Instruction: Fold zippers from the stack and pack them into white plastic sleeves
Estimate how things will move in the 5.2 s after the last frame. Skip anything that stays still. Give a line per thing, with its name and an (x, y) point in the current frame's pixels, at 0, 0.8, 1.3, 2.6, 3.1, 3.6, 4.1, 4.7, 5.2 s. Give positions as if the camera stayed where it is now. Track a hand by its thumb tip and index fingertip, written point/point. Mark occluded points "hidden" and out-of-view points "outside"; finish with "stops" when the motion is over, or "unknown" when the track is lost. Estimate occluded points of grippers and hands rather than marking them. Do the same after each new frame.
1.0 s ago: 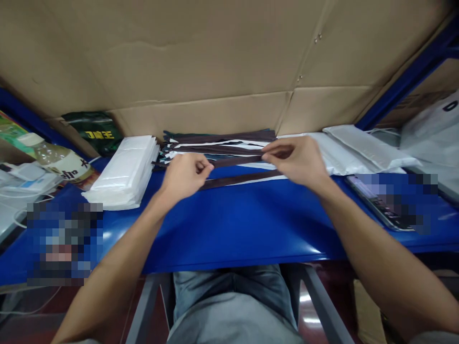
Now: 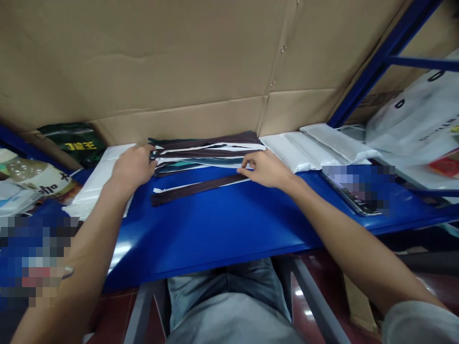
brown zipper: hidden (208, 147) hidden (204, 155) (205, 156) (206, 160) (209, 161) (207, 157) (216, 173)
right hand: (239, 169)/(245, 170) (234, 174)/(242, 177) (234, 174)/(243, 178) (214, 181)/(218, 172) (218, 179)/(221, 176) (220, 177)/(219, 179) (219, 177)/(224, 183) (260, 152)/(264, 157) (223, 178)/(229, 183)

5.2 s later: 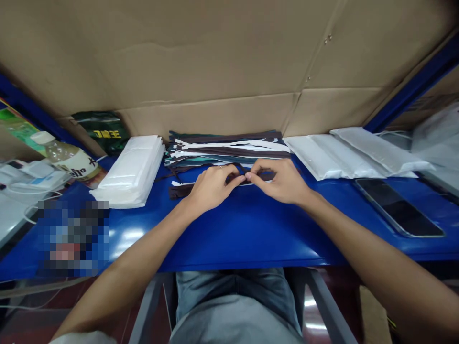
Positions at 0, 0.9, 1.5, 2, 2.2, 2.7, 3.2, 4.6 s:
brown zipper: (240, 170) (239, 159) (233, 180) stops
white zipper: hidden hidden (231, 144) (233, 143) (232, 143) (238, 144) (250, 143) (224, 156)
left hand: (244, 178)/(239, 182) (187, 168)/(182, 171) unknown
right hand: (248, 176)/(252, 181) (299, 156)/(304, 161) (293, 155)/(307, 155) (282, 157)/(292, 161) (279, 159)/(289, 162) (259, 166)/(258, 165) (244, 170)/(242, 174) (284, 154)/(286, 159)

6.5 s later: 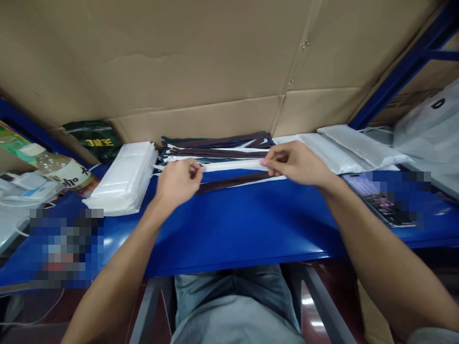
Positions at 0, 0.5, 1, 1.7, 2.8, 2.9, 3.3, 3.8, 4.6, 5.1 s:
white zipper: (231, 165) (228, 181) (226, 186) stops
brown zipper: hidden hidden (220, 151) (222, 150) (229, 159) (230, 160) (230, 157) (218, 162) (232, 173) (231, 179)
left hand: (202, 171)/(201, 174) (161, 198)/(157, 200) (167, 160)/(165, 153) (175, 154)/(176, 152) (229, 172)/(232, 172) (230, 173)/(233, 174) (213, 165)/(214, 164) (172, 157)/(170, 150) (221, 176)/(220, 180) (169, 190)/(162, 200)
right hand: (258, 165)/(267, 171) (287, 161)/(301, 168) (272, 157)/(288, 163) (261, 163)/(275, 170) (231, 177)/(229, 178) (233, 175)/(231, 180) (247, 164)/(249, 169) (269, 159)/(269, 163) (245, 172)/(244, 168) (294, 164)/(297, 159)

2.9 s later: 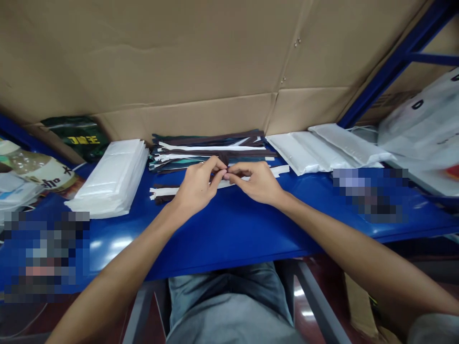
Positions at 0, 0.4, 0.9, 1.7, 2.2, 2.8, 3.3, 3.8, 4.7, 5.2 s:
brown zipper: (224, 159) (223, 156) (212, 161) (226, 172) (225, 178) (220, 181) hidden hidden hidden hidden
bundle of brown and white zippers: (222, 183) (222, 183) (222, 183) (222, 183) (222, 183) (219, 184) (223, 182) (227, 171) (209, 161) (213, 165)
left hand: (224, 172)/(226, 172) (206, 164)/(208, 163) (163, 156)/(162, 149) (215, 175)/(214, 179) (161, 191)/(154, 201) (202, 191)/(208, 180) (216, 185)/(218, 183) (220, 175)/(222, 176) (201, 114)/(213, 123) (189, 114)/(199, 127)
right hand: (226, 174)/(225, 179) (241, 163)/(242, 168) (262, 157)/(262, 161) (239, 171)/(238, 166) (287, 162)/(289, 158) (241, 182)/(231, 178) (232, 182)/(228, 188) (233, 175)/(230, 177) (210, 153)/(216, 165) (209, 148)/(210, 177)

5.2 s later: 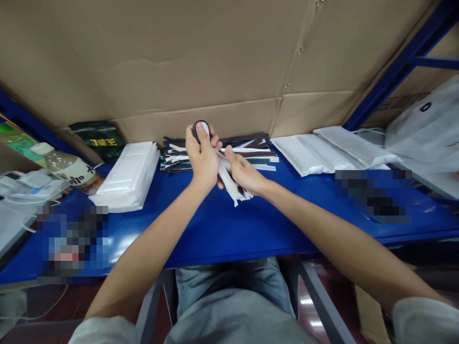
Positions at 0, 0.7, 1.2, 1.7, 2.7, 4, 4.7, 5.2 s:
bundle of brown and white zippers: (221, 163) (195, 159) (214, 165) (214, 171) (264, 186) (248, 188) (235, 185) (229, 183)
white plastic sleeve: (128, 171) (128, 171) (128, 171) (156, 179) (201, 192) (193, 193) (188, 194) (190, 186)
left hand: (200, 119)/(208, 129) (164, 122)/(179, 138) unknown
right hand: (217, 149)/(217, 175) (200, 177)/(215, 180) (220, 181)/(231, 183) (222, 186)/(232, 188) (278, 196)/(289, 199) (264, 197)/(255, 194) (246, 193)/(259, 187) (237, 191)/(248, 188)

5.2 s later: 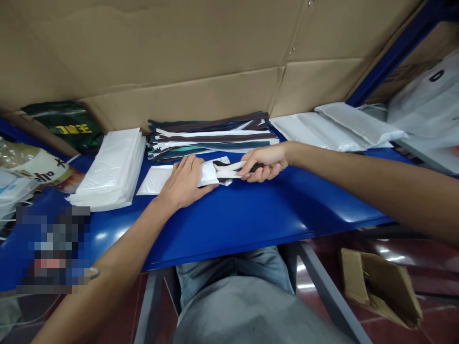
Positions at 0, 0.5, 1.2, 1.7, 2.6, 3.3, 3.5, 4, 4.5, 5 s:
bundle of brown and white zippers: (227, 171) (223, 170) (219, 175) (224, 178) hidden hidden hidden hidden hidden hidden
white plastic sleeve: (182, 177) (178, 178) (180, 177) (184, 181) (184, 178) (179, 184) (178, 183) (189, 180) (190, 181) (201, 175)
left hand: (215, 184)/(207, 166) (214, 182)/(203, 167) (220, 183)/(208, 168) (221, 191)/(207, 157) (203, 169)/(199, 156) (208, 190)/(203, 168) (214, 190)/(208, 170) (184, 181)/(169, 163) (215, 184)/(210, 160) (233, 176)/(230, 159)
right hand: (236, 179)/(249, 175) (237, 184)/(225, 164) (222, 176)/(217, 180) (223, 184)/(220, 186) (231, 163)/(231, 163) (229, 185)/(214, 195) (223, 187)/(217, 194) (240, 183)/(225, 190) (235, 168)/(232, 164) (235, 160)/(244, 161)

